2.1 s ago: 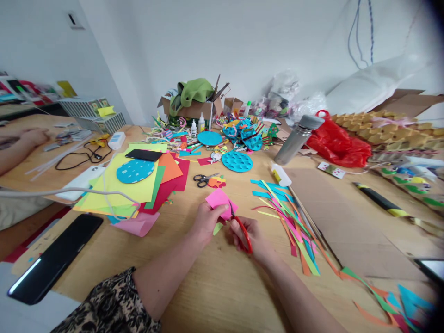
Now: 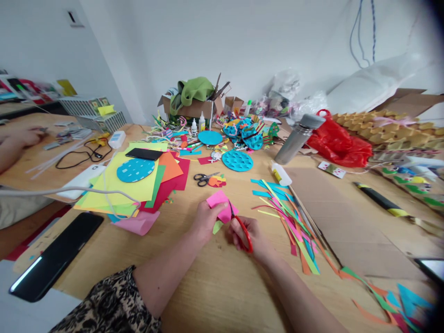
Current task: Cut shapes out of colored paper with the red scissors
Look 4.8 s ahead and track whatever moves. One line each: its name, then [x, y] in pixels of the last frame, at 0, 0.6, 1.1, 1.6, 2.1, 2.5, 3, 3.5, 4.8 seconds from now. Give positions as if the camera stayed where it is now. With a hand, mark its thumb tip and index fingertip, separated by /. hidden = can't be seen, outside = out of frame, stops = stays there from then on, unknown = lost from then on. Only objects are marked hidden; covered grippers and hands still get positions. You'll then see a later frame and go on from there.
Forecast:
left hand: [229, 204]/[224, 208] [229, 205]/[226, 208] [230, 205]/[227, 208] [231, 206]/[230, 208] [232, 207]/[232, 209] stops

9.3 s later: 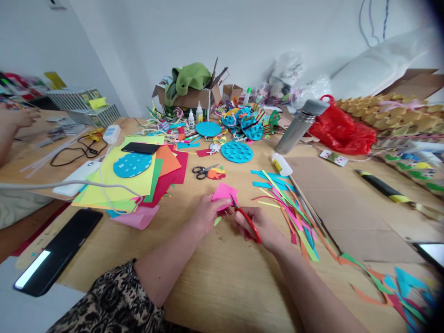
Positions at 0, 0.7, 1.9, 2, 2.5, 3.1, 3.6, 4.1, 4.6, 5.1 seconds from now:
right hand: [228, 215]/[241, 228] [231, 214]/[242, 229] [232, 217]/[243, 229] [232, 218]/[242, 229] [235, 219]/[242, 230] stops

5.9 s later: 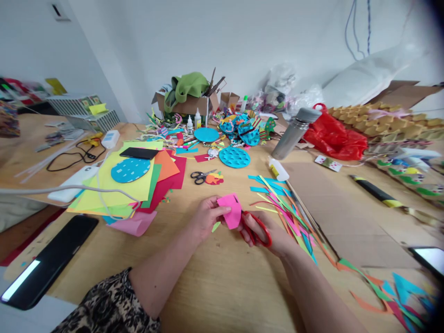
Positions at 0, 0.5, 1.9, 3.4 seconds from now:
right hand: [243, 215]/[241, 234] [238, 220]/[237, 234] [227, 238]/[235, 236] [232, 243]/[237, 239]

